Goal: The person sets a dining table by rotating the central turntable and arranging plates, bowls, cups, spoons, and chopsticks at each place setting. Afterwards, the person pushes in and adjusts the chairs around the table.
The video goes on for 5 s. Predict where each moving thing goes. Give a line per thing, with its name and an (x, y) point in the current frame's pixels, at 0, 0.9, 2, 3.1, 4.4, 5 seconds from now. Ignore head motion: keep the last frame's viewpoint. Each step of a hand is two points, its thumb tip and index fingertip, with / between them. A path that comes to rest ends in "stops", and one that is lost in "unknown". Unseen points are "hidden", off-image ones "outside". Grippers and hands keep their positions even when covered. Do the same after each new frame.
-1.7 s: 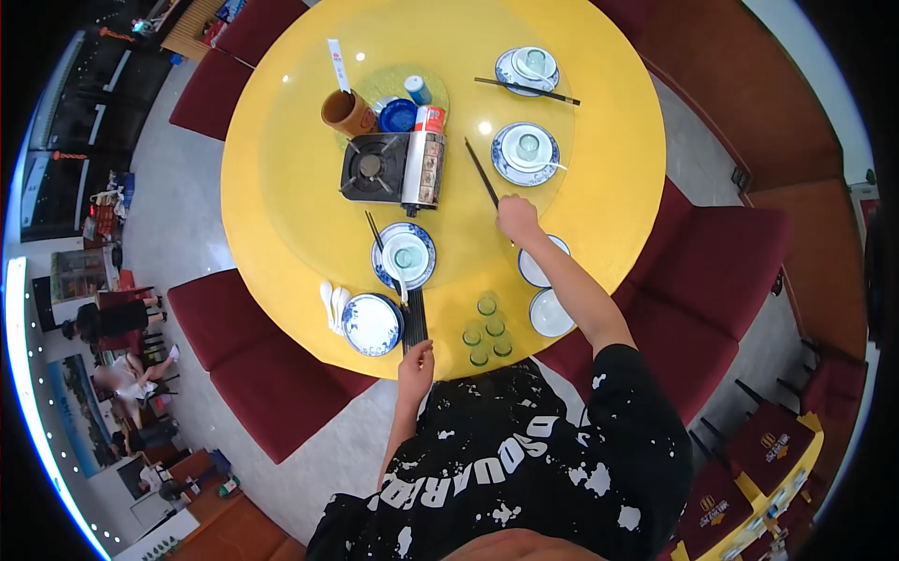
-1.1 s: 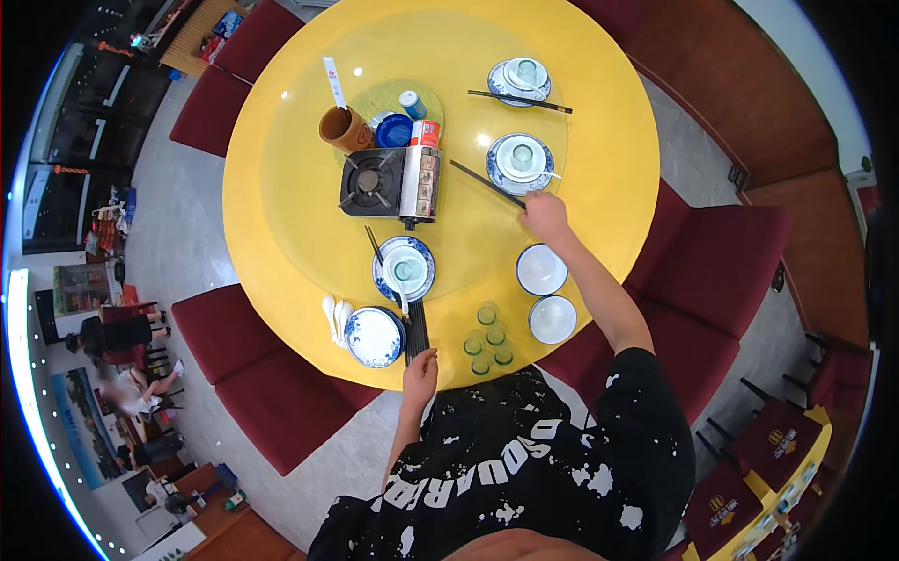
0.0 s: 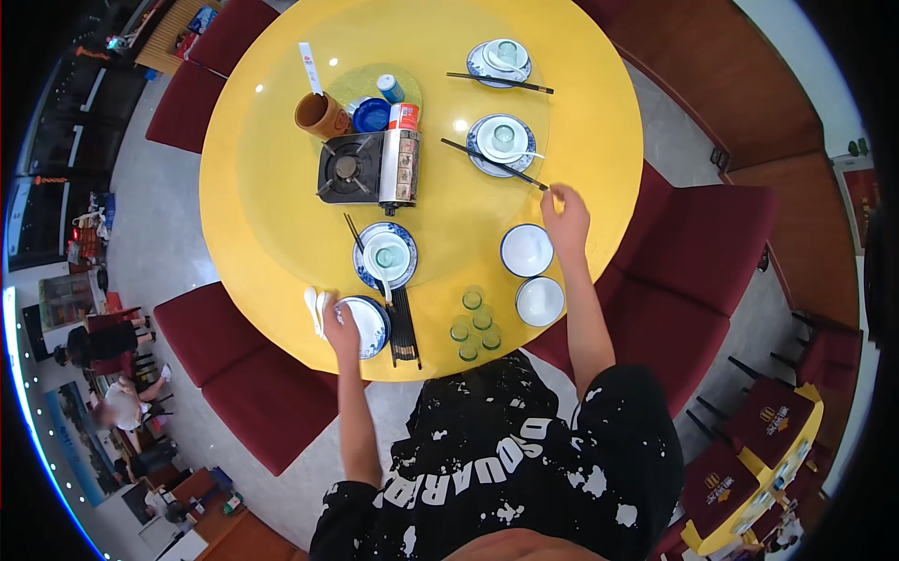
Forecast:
round glass turntable: (393, 140) (360, 158) (319, 188) stops
pair of black chopsticks: (365, 254) (365, 254) (365, 254) (377, 267) (355, 286) (355, 286)
left hand: (345, 303)/(336, 293) (353, 287)/(336, 275) (349, 313)/(342, 289) (356, 313)/(342, 289) unknown
right hand: (546, 194)/(552, 188) (447, 328)/(448, 323) (405, 379)/(407, 373) (410, 298)/(409, 271) (411, 250)/(419, 194) (419, 253)/(420, 200)

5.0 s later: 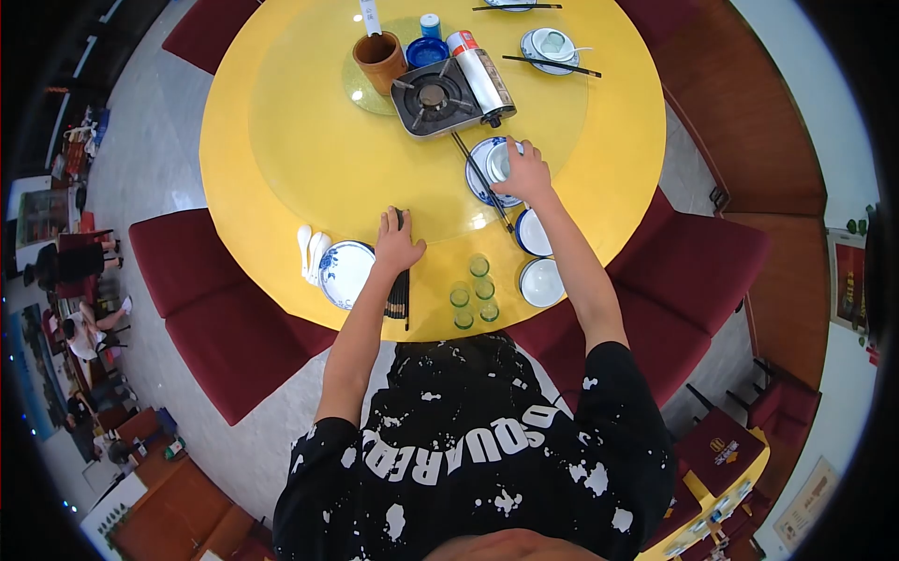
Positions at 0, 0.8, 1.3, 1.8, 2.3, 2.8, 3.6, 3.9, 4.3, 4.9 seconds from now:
round glass turntable: (419, 101) (411, 103) (407, 101) (389, 105) (389, 102) (401, 109) stops
blue-and-white plate: (499, 173) (544, 100) stops
small white bowl: (508, 163) (550, 89) stops
blue-and-white plate: (351, 275) (351, 275) (351, 275) (351, 275) (351, 275) (351, 275) (347, 281) (364, 261) (469, 183) (481, 174)
left hand: (422, 241)/(404, 212) (436, 244)/(423, 214) (446, 250)/(435, 221) (425, 257)/(420, 231) (418, 278)/(411, 247) (372, 314)/(367, 293) (313, 313)/(305, 298) (320, 287)/(317, 271) (442, 208)/(434, 192) (455, 210)/(446, 199)
right hand: (497, 187)/(511, 138) (546, 258)/(555, 247) (510, 291)/(515, 280) (459, 313)/(459, 304) (444, 340)/(443, 330) (402, 335)/(404, 324) (352, 300)/(362, 292) (379, 279)/(385, 272) (496, 175)/(504, 175) (521, 164)/(531, 156)

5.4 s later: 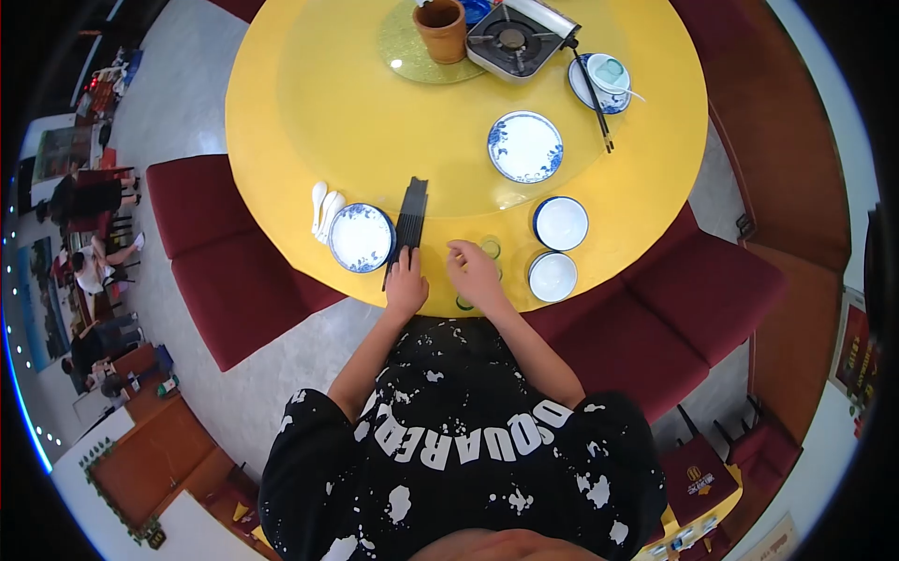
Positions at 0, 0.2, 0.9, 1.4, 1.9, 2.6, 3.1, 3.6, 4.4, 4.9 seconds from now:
small green glass cup: (490, 248) (490, 248) (509, 223) (537, 138) (543, 138) (543, 138) (544, 133) (547, 143) (533, 140) (533, 140)
small white bowl: (562, 223) (562, 223) (562, 223) (562, 223) (558, 220) (522, 165) (522, 167) (531, 146) stops
white ceramic spoon: (319, 199) (319, 199) (321, 197) (304, 202) (453, 176) (454, 169) (455, 168) (455, 168) (465, 166) (492, 136)
left hand: (420, 277)/(415, 249) (404, 279)/(396, 255) (319, 220)/(312, 222) (303, 226)/(306, 224) (440, 203)/(441, 200) (448, 201)/(442, 187) (523, 202)/(498, 137) (537, 174)/(517, 118) (460, 192)/(449, 189) (495, 166)/(487, 166)
right hand: (453, 258)/(454, 245) (428, 260)/(430, 246) (490, 231)/(509, 214) (528, 147)/(548, 131) (535, 234)/(574, 191) (504, 175)/(550, 146) (522, 150)/(573, 126) (535, 141)/(553, 124) (494, 229)/(501, 218) (494, 263)/(500, 251)

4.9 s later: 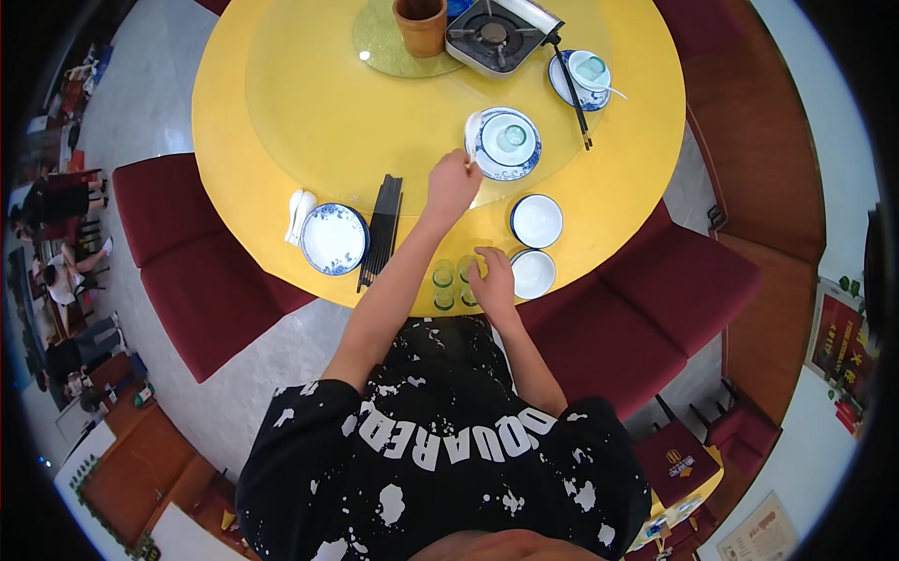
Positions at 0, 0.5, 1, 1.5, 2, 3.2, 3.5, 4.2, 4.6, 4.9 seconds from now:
white ceramic spoon: (472, 133) (491, 152) (497, 146) stops
pair of black chopsticks: hidden hidden (378, 250) (349, 277) (348, 280) (456, 192) (474, 164) (481, 144) stops
left hand: (475, 165)/(466, 164) (494, 167)/(480, 158) (351, 298)/(343, 291) (354, 283)/(349, 279) (349, 297)/(343, 290) (442, 248)/(445, 250) (464, 206)/(469, 213) (481, 197)/(482, 201) (455, 191)/(449, 189) (420, 213)/(397, 182)
right hand: (474, 264)/(479, 250) (477, 261)/(481, 250) (377, 272)/(383, 263) (387, 285)/(397, 271) (386, 296)/(396, 280) (442, 218)/(440, 231) (469, 196)/(467, 206) (499, 264)/(491, 259) (502, 265)/(494, 259) (493, 273)/(485, 267)

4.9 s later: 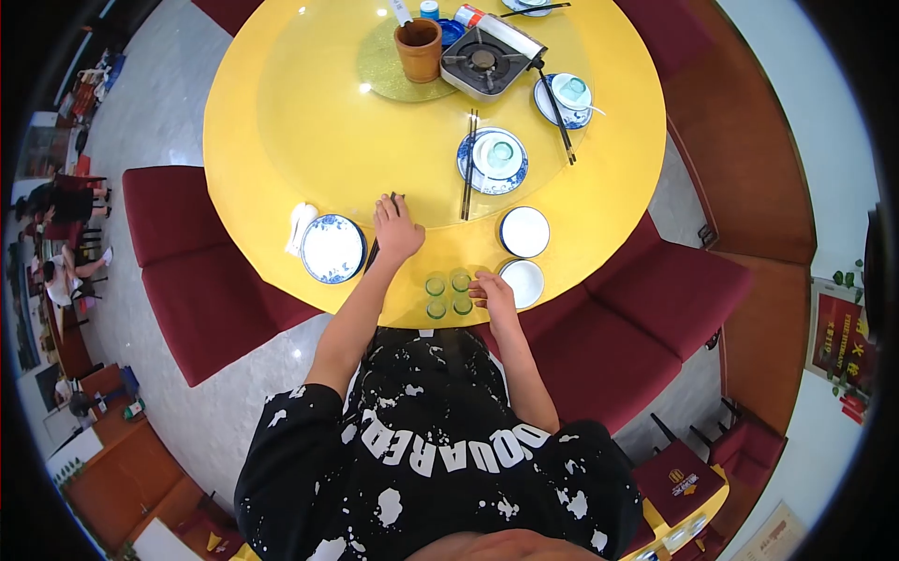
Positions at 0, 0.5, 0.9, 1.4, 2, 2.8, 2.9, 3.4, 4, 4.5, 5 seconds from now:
round glass turntable: (421, 93) (418, 93) (414, 98) (405, 100) stops
blue-and-white plate: (333, 248) (333, 248) (333, 248) (333, 248) (329, 247) (326, 252) (326, 243) (389, 182) stops
small white bowl: (525, 231) (525, 231) (525, 231) (525, 231) (525, 231) (525, 231) (525, 231) (525, 231) (520, 229) (390, 177) (398, 178)
left hand: (415, 225)/(394, 196) (425, 237)/(406, 202) (429, 239)/(420, 211) (355, 275)/(313, 239) (353, 266)/(325, 219) (341, 271)/(322, 230) (341, 267)/(323, 223) (400, 211)/(399, 164) (357, 212)/(326, 190) (295, 243)/(287, 241) (275, 239)/(276, 241)
right hand: (483, 277)/(475, 274) (467, 289)/(461, 285) (451, 292)/(458, 278) (474, 254)/(497, 231) (483, 238)/(529, 215) (345, 235)/(349, 233) (347, 230)/(351, 228) (420, 181)/(426, 177) (486, 236)/(528, 210) (369, 199)/(386, 155) (417, 292)/(423, 272)

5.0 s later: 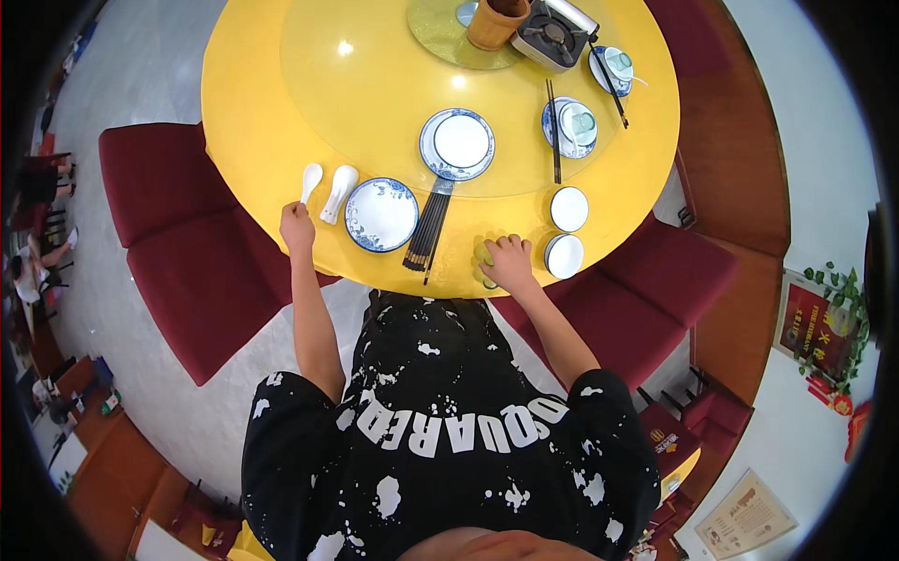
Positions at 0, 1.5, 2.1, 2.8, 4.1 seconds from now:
white ceramic spoon: (310, 180) (451, 158) stops
small green glass cup: (507, 252) (465, 139) stops
pair of black chopsticks: hidden (443, 219) (453, 214) (457, 230) (389, 193)
left hand: (303, 202)/(302, 204) (420, 277)/(411, 250) (410, 280)/(411, 255) (407, 278)/(413, 268) (392, 251)/(397, 250)
right hand: (483, 265)/(490, 243) (433, 251)/(446, 244) (444, 249)/(457, 242) (448, 276)/(458, 268) (393, 229)/(396, 222)

